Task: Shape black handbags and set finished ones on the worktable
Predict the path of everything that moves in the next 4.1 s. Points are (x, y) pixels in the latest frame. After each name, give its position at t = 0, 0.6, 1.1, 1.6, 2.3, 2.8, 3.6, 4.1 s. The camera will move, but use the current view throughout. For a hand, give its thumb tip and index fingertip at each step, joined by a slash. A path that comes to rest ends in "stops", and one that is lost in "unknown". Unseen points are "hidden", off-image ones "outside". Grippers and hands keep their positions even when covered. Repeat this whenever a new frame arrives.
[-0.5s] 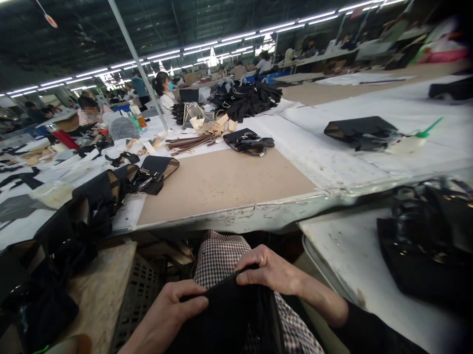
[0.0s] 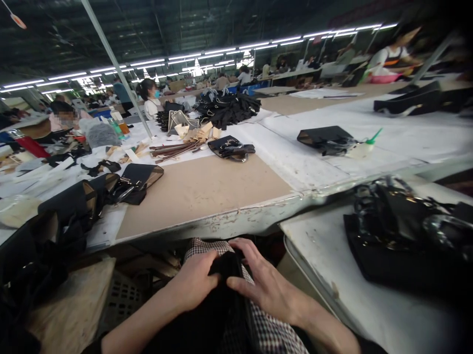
black handbag: (211, 310) (243, 310) (234, 316) (238, 305) (233, 307) (232, 310) (246, 309) (245, 312)
left hand: (221, 275)/(227, 266) (218, 286)/(222, 283) (225, 300)/(222, 293) (229, 283)/(231, 276) (225, 286)/(226, 278) (221, 286)/(223, 282) (236, 295)/(237, 285) (236, 285)/(225, 292)
right hand: (234, 284)/(228, 246) (290, 320)/(274, 262) (271, 306)/(252, 288) (268, 294)/(259, 280) (252, 288)/(245, 286) (244, 297)/(246, 298) (268, 299)/(262, 298) (272, 296)/(262, 297)

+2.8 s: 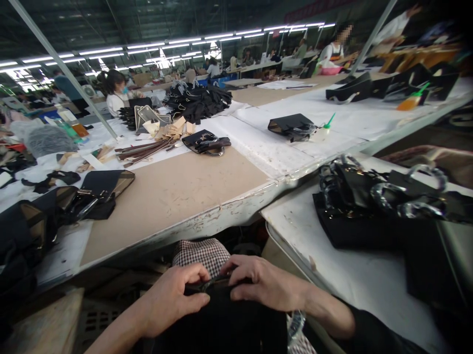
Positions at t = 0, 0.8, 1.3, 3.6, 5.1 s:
black handbag: (220, 321) (234, 316) (234, 320) (202, 302) (230, 322)
left hand: (206, 298)/(208, 292) (222, 302)/(223, 290) (222, 291)/(211, 302) (204, 327)/(208, 293) (200, 292)/(196, 309)
right hand: (232, 302)/(234, 302) (254, 300)/(249, 298) (259, 296)/(249, 298) (214, 315)/(206, 301) (217, 294)/(212, 297)

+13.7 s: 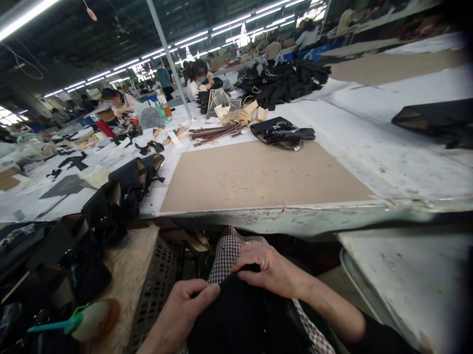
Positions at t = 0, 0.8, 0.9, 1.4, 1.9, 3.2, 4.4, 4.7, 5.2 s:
black handbag: (240, 318) (241, 338) (241, 340) (242, 340) (242, 344) (246, 340) (258, 307) (278, 327) (294, 334)
left hand: (218, 285)/(214, 309) (212, 317)/(217, 308) (206, 326)/(215, 311) (208, 317)/(210, 317) (195, 313)/(184, 325) (191, 323)/(206, 304) (252, 279)/(247, 273) (236, 284)/(231, 280) (254, 320)/(272, 261)
right hand: (240, 273)/(234, 275) (247, 289)/(243, 271) (246, 290)/(242, 273) (243, 287)/(240, 274) (243, 289)/(240, 277) (247, 289)/(242, 277) (295, 324)/(292, 284) outside/(324, 295) outside/(340, 337)

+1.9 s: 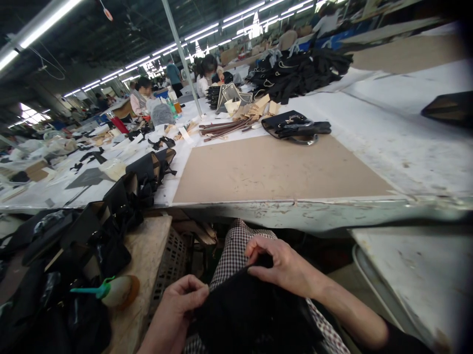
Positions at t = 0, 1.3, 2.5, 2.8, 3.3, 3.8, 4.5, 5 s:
black handbag: (253, 315) (256, 311) (267, 287) (287, 301) (302, 308) (306, 302) (298, 293) (293, 293)
left hand: (210, 286)/(200, 297) (206, 294)/(220, 281) (262, 263)/(257, 258) (248, 264)/(242, 261) (264, 296)/(282, 247) (304, 290)/(296, 289) (283, 263)/(269, 266) (281, 260)/(266, 262)
right hand: (254, 270)/(251, 259) (257, 270)/(253, 259) (303, 304)/(302, 269) (372, 347)/(333, 276) (371, 341)/(348, 313) (347, 329)/(335, 304) (340, 285)/(340, 308) (329, 281)/(349, 315)

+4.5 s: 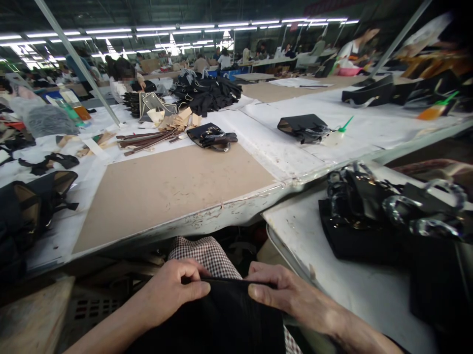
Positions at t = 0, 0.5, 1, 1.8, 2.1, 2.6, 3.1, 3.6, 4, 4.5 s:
black handbag: (222, 319) (218, 321) (225, 330) (242, 348) (242, 353) (219, 335) (235, 334) (224, 323) (223, 329) (232, 321)
left hand: (208, 285)/(195, 299) (208, 282)/(192, 295) (212, 293)/(212, 276) (211, 312)/(209, 294) (217, 313)/(213, 292) (175, 331)/(189, 282) (186, 329)/(202, 305) (200, 309)/(198, 303) (198, 326)/(195, 308) (200, 294)/(195, 288)
right hand: (250, 290)/(255, 309) (243, 288)/(261, 312) (253, 296)/(264, 319) (278, 318)/(270, 332) (280, 329)/(244, 292) (227, 313)/(214, 315) (243, 302)/(216, 294) (214, 303)/(202, 296) (219, 311)/(206, 302) (221, 296)/(211, 288)

